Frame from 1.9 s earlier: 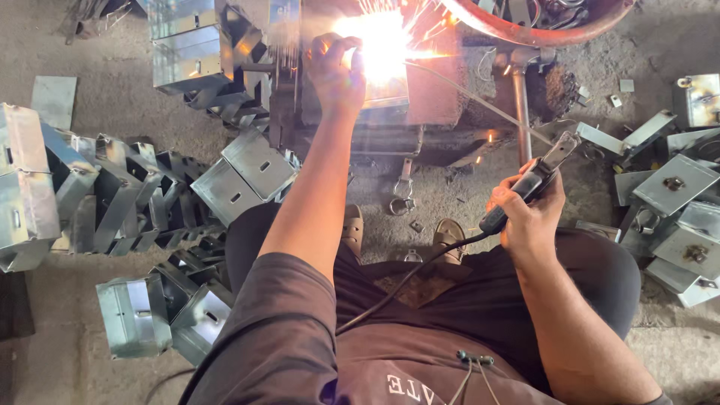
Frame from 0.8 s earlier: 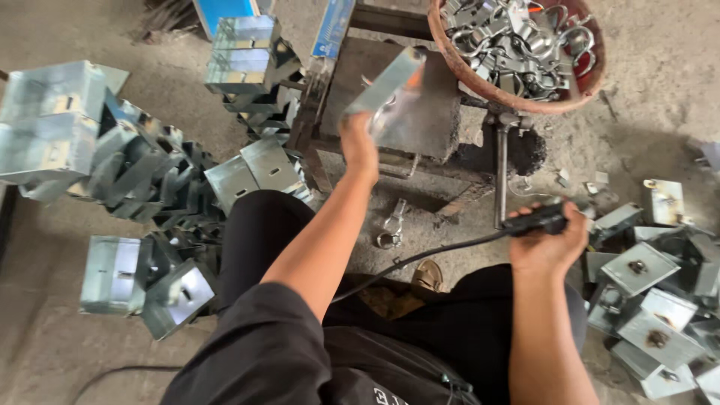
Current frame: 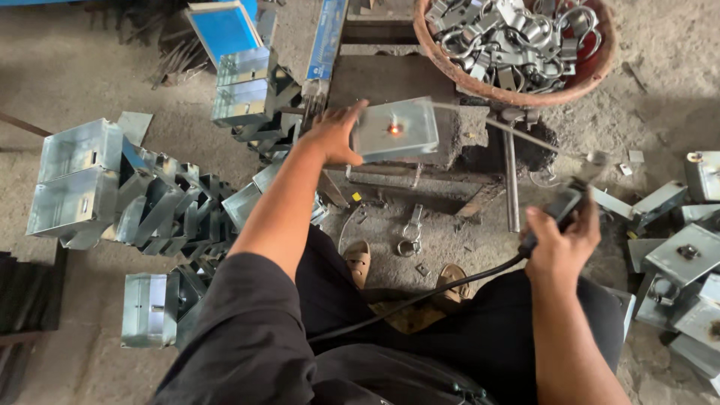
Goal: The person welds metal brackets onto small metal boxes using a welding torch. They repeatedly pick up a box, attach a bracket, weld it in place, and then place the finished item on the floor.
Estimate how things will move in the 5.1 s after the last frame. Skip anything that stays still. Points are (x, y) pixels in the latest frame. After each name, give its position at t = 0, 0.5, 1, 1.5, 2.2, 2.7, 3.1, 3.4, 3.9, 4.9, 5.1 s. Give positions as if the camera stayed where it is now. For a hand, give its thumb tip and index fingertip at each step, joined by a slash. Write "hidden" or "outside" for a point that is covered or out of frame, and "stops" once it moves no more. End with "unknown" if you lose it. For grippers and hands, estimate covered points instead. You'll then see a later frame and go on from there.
black welding electrode holder: (558, 211) (534, 201) (533, 207) (534, 207) (538, 205) (458, 239) (392, 243) (385, 234) (388, 235) (390, 231) (400, 227)
left hand: (358, 161)/(357, 98) (346, 164)/(348, 98) (343, 165)/(346, 97) (343, 163)/(345, 97) (345, 162)/(343, 93) (412, 250)/(406, 216) (433, 231)/(431, 210) (429, 230)/(430, 216) (430, 230)/(430, 228) (433, 244)/(428, 223) (421, 256)/(421, 219)
right hand: (534, 211)/(567, 185) (505, 215)/(531, 190) (509, 215)/(529, 190) (509, 213)/(528, 189) (517, 209)/(537, 189) (434, 259)/(475, 219) (367, 266)/(378, 221) (360, 259)/(365, 217) (363, 259)/(367, 216) (365, 258)/(374, 213) (394, 241)/(416, 213)

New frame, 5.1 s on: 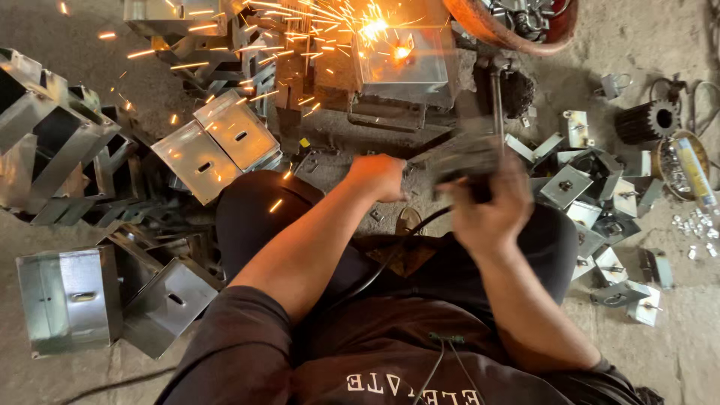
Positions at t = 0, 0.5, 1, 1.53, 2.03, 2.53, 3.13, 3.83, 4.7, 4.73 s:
black welding electrode holder: (467, 166) (617, 223) (561, 275) (558, 281) (562, 267) stops
galvanized metal box with ring bracket: (403, 58) (388, 62) (343, 46) (603, 137) (611, 171) stops
galvanized metal box with slot: (70, 301) (70, 301) hidden hidden hidden (62, 285) (94, 251) (392, 86) (431, 112) (431, 112)
left hand: (406, 201)/(401, 165) (366, 99)/(354, 11) (373, 84)/(363, 14) (665, 176)/outside (332, 185)/(324, 140) (91, 252)/(66, 263) (86, 225)/(91, 241) (404, 94)/(384, 96) outside outside
right hand: (443, 183)/(470, 153) (634, 228)/(605, 220) (551, 270)/(526, 272) (551, 272)/(521, 292) (646, 245)/(617, 252) unknown

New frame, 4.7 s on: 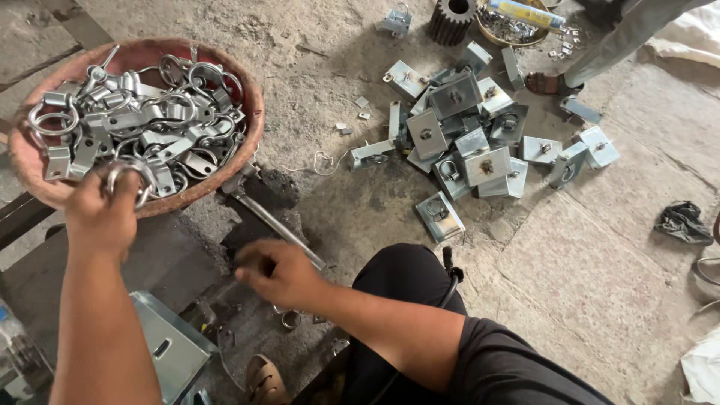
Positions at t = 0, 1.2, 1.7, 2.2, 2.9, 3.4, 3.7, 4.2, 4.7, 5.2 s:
black welding electrode holder: (450, 264) (450, 264) hidden hidden hidden hidden hidden hidden hidden (492, 299)
galvanized metal box with slot: (167, 347) (163, 334) (160, 332) (164, 328) (165, 311) (172, 306) (153, 324) (132, 299) (124, 275) (124, 275)
metal ring bracket: (128, 182) (149, 310) (145, 308) (142, 305) (144, 304) (153, 304) (132, 319) (127, 293) (126, 269) (118, 271)
metal-handled hammer: (268, 218) (261, 200) (228, 237) (236, 254) (250, 284) (229, 287) (246, 224) (257, 200) (266, 208) (266, 208)
left hand: (134, 180)/(125, 182) (133, 296)/(132, 294) (125, 294)/(125, 285) (118, 293)/(120, 288) (117, 300)/(101, 292) (122, 302)/(113, 301) (99, 315)/(78, 315) (167, 314)/(148, 314) (117, 267)/(112, 268) (97, 267)/(99, 264)
right hand: (237, 276)/(240, 257) (294, 224)/(283, 196) (269, 273)/(277, 264) outside (277, 329)/(286, 311) (267, 310)/(277, 298) (287, 258)/(295, 247) (286, 228)/(286, 205) (420, 202)/(430, 181) (479, 256)/(466, 259)

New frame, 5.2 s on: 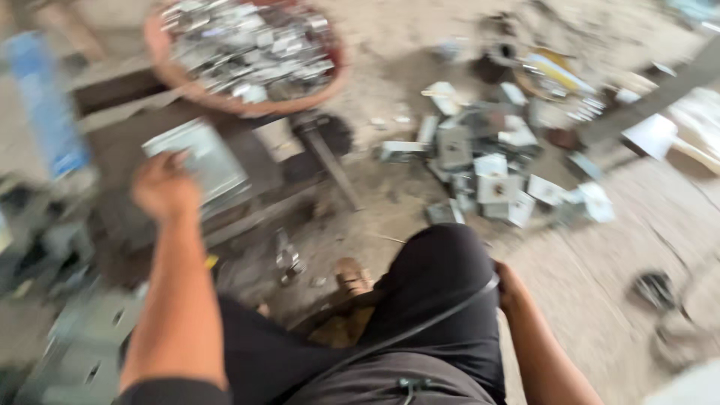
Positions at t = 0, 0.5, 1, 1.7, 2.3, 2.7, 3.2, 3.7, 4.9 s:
black welding electrode holder: (495, 281) (534, 156) (368, 188) (347, 196) (338, 199) (336, 196) (336, 198) (334, 197) (355, 187)
left hand: (177, 152)/(180, 150) (174, 154)/(174, 149) (175, 146)/(170, 142) (182, 152)/(176, 146) (183, 153)/(179, 147) (178, 154)/(177, 149) (179, 152)/(176, 147) (180, 152)/(177, 148) (251, 184)/(176, 188)
right hand: (486, 252)/(473, 253) (548, 155)/(510, 142) (344, 197)/(359, 179) (329, 213)/(347, 178) (324, 212)/(342, 181) (326, 213)/(340, 179) (325, 213)/(341, 176) (327, 212)/(341, 178) (344, 180)/(353, 158)

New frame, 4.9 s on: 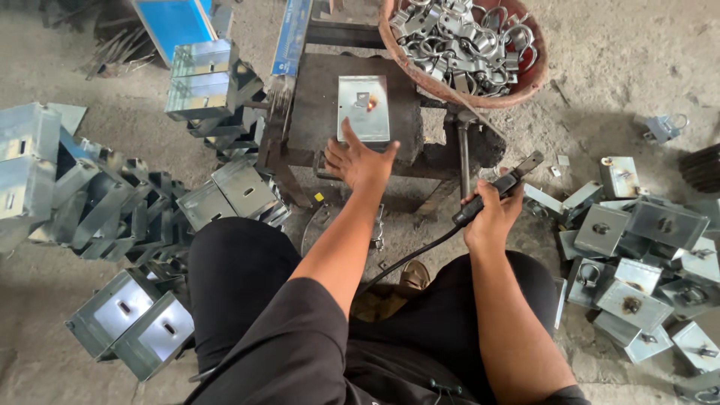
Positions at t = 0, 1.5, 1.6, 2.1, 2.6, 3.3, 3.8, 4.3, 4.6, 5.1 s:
black welding electrode holder: (495, 191) (491, 205) (489, 203) (480, 205) (480, 208) (481, 207) (480, 204) (424, 235) (370, 245) (367, 231)
galvanized metal box with slot: (363, 109) (366, 132) (366, 131) (364, 129) (363, 135) (363, 132) (364, 129) stops
metal ring bracket: (363, 101) (366, 128) (367, 128) hidden hidden hidden hidden (369, 126) stops
left hand: (398, 146)/(343, 119) (331, 163)/(333, 97) (329, 164)/(328, 99) (325, 166)/(325, 101) (322, 166)/(323, 102) (323, 167)/(322, 102) (326, 166)/(326, 99) (381, 247)/(377, 222) (390, 248)/(388, 246) (384, 255)/(387, 241)
right hand: (483, 184)/(503, 170) (481, 191)/(501, 177) (473, 198)/(497, 183) (463, 204)/(481, 189) (466, 204)/(482, 188) (467, 204)/(482, 188) (471, 201)/(486, 186) (398, 250)/(421, 223) (326, 257)/(346, 220) (326, 245)/(333, 208)

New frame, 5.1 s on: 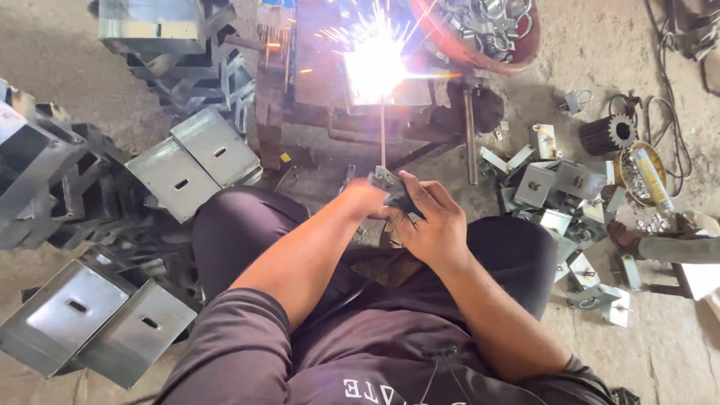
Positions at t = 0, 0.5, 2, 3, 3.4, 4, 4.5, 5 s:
black welding electrode holder: (397, 194) (401, 192) (549, 177) (542, 302) (541, 307) (541, 307) hidden hidden
galvanized metal box with slot: (385, 77) (385, 77) (385, 77) (373, 79) (605, 172) (657, 227) hidden hidden
metal ring bracket: (387, 80) (387, 80) (387, 80) (381, 76) (633, 184) hidden hidden hidden
left hand: (394, 217)/(392, 202) (396, 218)/(395, 201) (389, 196)/(385, 170) (366, 107)/(365, 79) (617, 184)/(649, 139) (335, 182)/(329, 150) (81, 247)/(49, 257) (94, 255)/(83, 258)
right hand: (385, 210)/(403, 171) (383, 209)/(401, 171) (586, 173)/(557, 164) (563, 294)/(548, 314) (572, 319)/(557, 336) (617, 254)/(603, 261) (479, 182)/(486, 181) (461, 170)/(464, 173)

